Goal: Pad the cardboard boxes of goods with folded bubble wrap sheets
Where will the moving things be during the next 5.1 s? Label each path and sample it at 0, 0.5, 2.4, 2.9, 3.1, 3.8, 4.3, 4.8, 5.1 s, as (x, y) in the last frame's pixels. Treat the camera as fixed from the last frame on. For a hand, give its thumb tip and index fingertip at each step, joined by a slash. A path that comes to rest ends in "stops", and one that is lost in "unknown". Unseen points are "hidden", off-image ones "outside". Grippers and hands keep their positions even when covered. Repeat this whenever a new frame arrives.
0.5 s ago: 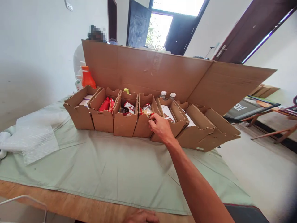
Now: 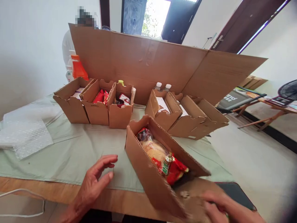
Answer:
cardboard box with red and yellow snack bag: (156, 133) (177, 169) (165, 130) stops
bubble wrap sheet: (32, 138) (32, 138) hidden (98, 151) (112, 156) (111, 159) (111, 159) (109, 162) (110, 168)
left hand: (113, 171)/(117, 159) (137, 182)/(136, 156) unknown

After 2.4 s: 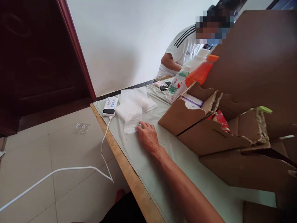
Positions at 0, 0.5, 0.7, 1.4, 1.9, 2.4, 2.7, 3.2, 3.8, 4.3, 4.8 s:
bubble wrap sheet: hidden (194, 204) (196, 216) (181, 205) (185, 210) (182, 212) (176, 216) (169, 213) (175, 191) (174, 185) (178, 198)
right hand: (140, 130)/(135, 130) outside outside outside/(221, 210) outside/(220, 213) outside outside outside outside outside/(186, 218) outside

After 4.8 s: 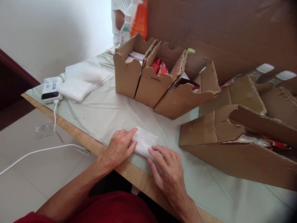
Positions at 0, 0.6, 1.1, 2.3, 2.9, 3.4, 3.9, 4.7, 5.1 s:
cardboard box with red and yellow snack bag: (239, 146) (239, 146) (239, 146) (244, 152) (241, 147) (232, 170) (230, 150) (232, 99) (232, 99)
bubble wrap sheet: (144, 142) (151, 162) outside hidden outside hidden hidden hidden hidden
left hand: (133, 139)/(137, 129) (154, 162)/(143, 141) (251, 162)/outside (214, 160)/(211, 129) (187, 160)/(187, 132) (185, 156)/(185, 132) (179, 159)/(190, 135) (179, 144)/(184, 137) (180, 143)/(183, 140)
right hand: (152, 154)/(147, 148) (157, 175)/(157, 156) outside outside (287, 205)/(284, 192) (247, 217)/(255, 204) (219, 182)/(218, 177) (195, 135)/(195, 127) (209, 122)/(213, 108)

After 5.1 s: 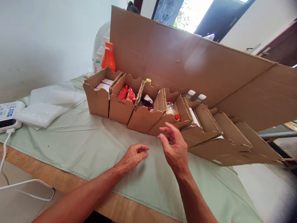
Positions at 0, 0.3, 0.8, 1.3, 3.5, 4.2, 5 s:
cardboard box with maroon pouch: (147, 110) (146, 109) (165, 176) (173, 165) (182, 147) stops
long bubble wrap sheet: (39, 114) (39, 114) (39, 114) (39, 114) (74, 112) outside outside
left hand: (147, 155)/(150, 151) (140, 146)/(142, 142) (107, 155)/(103, 138) (138, 171)/(136, 148) (87, 174)/(99, 150) outside/(100, 220) unknown
right hand: (161, 134)/(163, 122) (151, 117)/(149, 113) (200, 210)/(196, 202) (186, 197)/(184, 186) (78, 115)/(82, 121) outside/(144, 182) (159, 218)/(143, 187)

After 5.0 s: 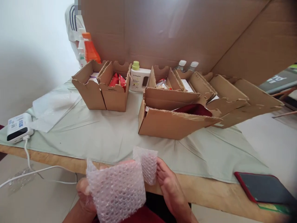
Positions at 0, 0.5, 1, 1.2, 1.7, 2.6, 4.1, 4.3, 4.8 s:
long bubble wrap sheet: (122, 185) (148, 150) (146, 143) (142, 146) (147, 147) (130, 159) (121, 141) (122, 140) (121, 143)
right hand: (162, 171)/(147, 156) (189, 155)/(188, 154) (152, 152)/(145, 144) (144, 154)/(141, 145) (179, 146)/(178, 142) (145, 195)/(138, 185) (131, 152)/(125, 151) (134, 152)/(129, 147) (134, 156)/(129, 149)

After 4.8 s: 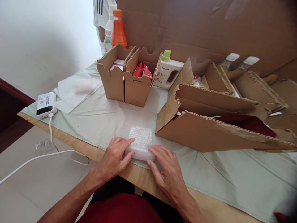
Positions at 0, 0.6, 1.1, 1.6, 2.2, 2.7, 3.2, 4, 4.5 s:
cardboard box with maroon pouch: (220, 123) (220, 123) (220, 123) (218, 130) (212, 129) (218, 125) (220, 132) (194, 140) (187, 127)
long bubble wrap sheet: (140, 144) (137, 155) (193, 184) (203, 155) (213, 126) (216, 127) (201, 135) (182, 137) (171, 123)
left hand: (131, 150)/(135, 141) (130, 155)/(123, 137) (167, 157)/(168, 130) (175, 135)/(187, 140) (172, 136)/(185, 139) (163, 136)/(169, 114) (175, 142)/(172, 127) (150, 130)/(150, 111) (157, 133)/(155, 115)
right hand: (150, 160)/(146, 151) (145, 160)/(140, 152) (196, 193)/(185, 184) unknown

